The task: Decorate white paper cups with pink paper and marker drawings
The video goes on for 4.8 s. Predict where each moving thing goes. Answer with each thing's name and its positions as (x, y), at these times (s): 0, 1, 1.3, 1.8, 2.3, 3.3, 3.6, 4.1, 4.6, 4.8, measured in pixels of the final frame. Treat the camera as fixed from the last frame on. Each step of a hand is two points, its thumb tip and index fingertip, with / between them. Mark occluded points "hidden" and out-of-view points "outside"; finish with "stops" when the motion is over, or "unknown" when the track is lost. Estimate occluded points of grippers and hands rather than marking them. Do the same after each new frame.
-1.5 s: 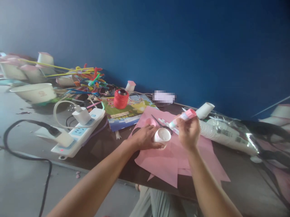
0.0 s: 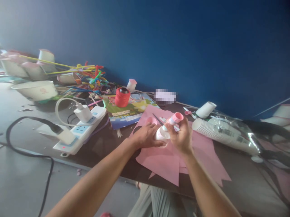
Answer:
pink and white glue stick: (173, 121) (175, 124) (177, 126) (177, 128) (175, 128) (182, 128) (176, 128) (174, 126) (174, 127) (178, 124)
right hand: (166, 123)/(171, 120) (167, 126)/(172, 122) (168, 127)/(176, 123) (169, 130)/(177, 126) (169, 129)/(175, 127) (172, 128)/(178, 125) (169, 129)/(173, 125) (169, 129)/(173, 123) (170, 131)/(172, 125) (175, 127)/(177, 121)

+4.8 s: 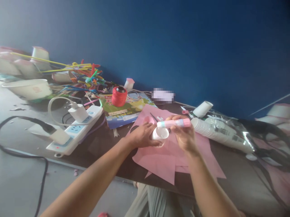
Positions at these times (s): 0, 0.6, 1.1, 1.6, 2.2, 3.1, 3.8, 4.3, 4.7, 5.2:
pink and white glue stick: (174, 124) (176, 123) (170, 127) (175, 127) (179, 126) (187, 125) (188, 122) (186, 115) (181, 110) (171, 105)
right hand: (171, 127)/(173, 121) (173, 126)/(174, 121) (173, 127)/(172, 123) (175, 126)/(174, 123) (176, 124)/(178, 123) (176, 123)/(179, 125) (195, 114)/(187, 116) (183, 115)/(185, 111) (181, 114)/(181, 108) (173, 112)/(172, 109)

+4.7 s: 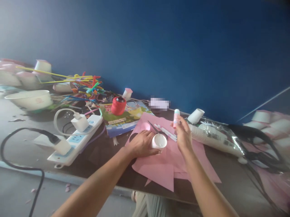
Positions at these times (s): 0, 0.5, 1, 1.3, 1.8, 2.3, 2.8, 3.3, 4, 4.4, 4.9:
pink and white glue stick: (176, 118) (168, 113) (159, 112) stops
small pink paper cone: (145, 127) (145, 127) (145, 127) (145, 127) (145, 127) (145, 127) (161, 124) (161, 131) (158, 137) stops
right hand: (177, 121)/(177, 116) (169, 119)/(169, 117) (163, 114)/(161, 111) (162, 113)/(160, 111) (163, 113)/(162, 111) (153, 130)/(152, 129) (165, 124)/(165, 125) (167, 133)/(166, 133) (164, 137)/(159, 128) (159, 137)/(153, 128) (166, 133)/(160, 121)

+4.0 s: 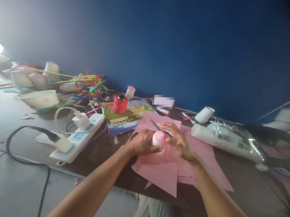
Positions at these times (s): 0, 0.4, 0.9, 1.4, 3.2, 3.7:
white paper cup: (158, 142) (156, 142) (158, 141) (157, 142) (154, 126) (148, 131)
small pink paper cone: (160, 137) (159, 138) (160, 138) (159, 137) (151, 115) (144, 120)
left hand: (161, 150)/(158, 138) (161, 151)/(158, 139) (161, 151)/(157, 140) (161, 150)/(158, 138) (141, 116)/(146, 111) (140, 113)/(150, 118)
right hand: (166, 138)/(161, 127) (161, 138)/(155, 127) (168, 133)/(162, 121) (156, 141)/(153, 130) (157, 135)/(155, 128) (151, 139)/(150, 132)

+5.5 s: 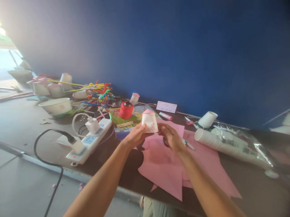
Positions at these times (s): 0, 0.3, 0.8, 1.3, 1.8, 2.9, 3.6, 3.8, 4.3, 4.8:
white paper cup: (150, 123) (153, 124) (156, 124) (144, 117) (142, 118) (156, 126) (161, 133) (160, 132) (160, 132) (155, 127)
small pink paper cone: (148, 112) (152, 114) (155, 114) (140, 108) (139, 110) (158, 120) (166, 129) (165, 128) (165, 128) (156, 118)
left hand: (145, 124)/(153, 123) (151, 126)/(157, 125) (152, 124)/(157, 124) (144, 120)/(147, 119) (141, 118)/(144, 117) (156, 130)/(155, 121) (163, 141)/(159, 127) (163, 140)/(159, 127) (163, 139)/(159, 126) (156, 128)/(155, 121)
right hand: (162, 125)/(157, 124) (158, 132)/(157, 124) (155, 136)/(160, 122) (164, 130)/(165, 120) (147, 116)/(142, 118) (174, 124)/(171, 119) (164, 130)/(165, 120) (161, 130)/(163, 123) (161, 130)/(163, 122) (172, 128)/(170, 119)

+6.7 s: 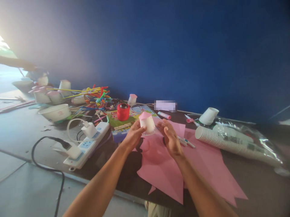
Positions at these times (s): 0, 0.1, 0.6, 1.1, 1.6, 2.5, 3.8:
white paper cup: (147, 124) (147, 124) (147, 123) (146, 120) (146, 116) stops
thin tape roll ring: hidden hidden hidden (152, 153) (153, 154) (157, 144) (149, 128)
right hand: (165, 128)/(164, 120) (165, 127)/(164, 120) (167, 126)/(165, 119) (172, 124)/(168, 118) (175, 124)/(171, 117) (180, 122)/(174, 117) (172, 122)/(168, 121)

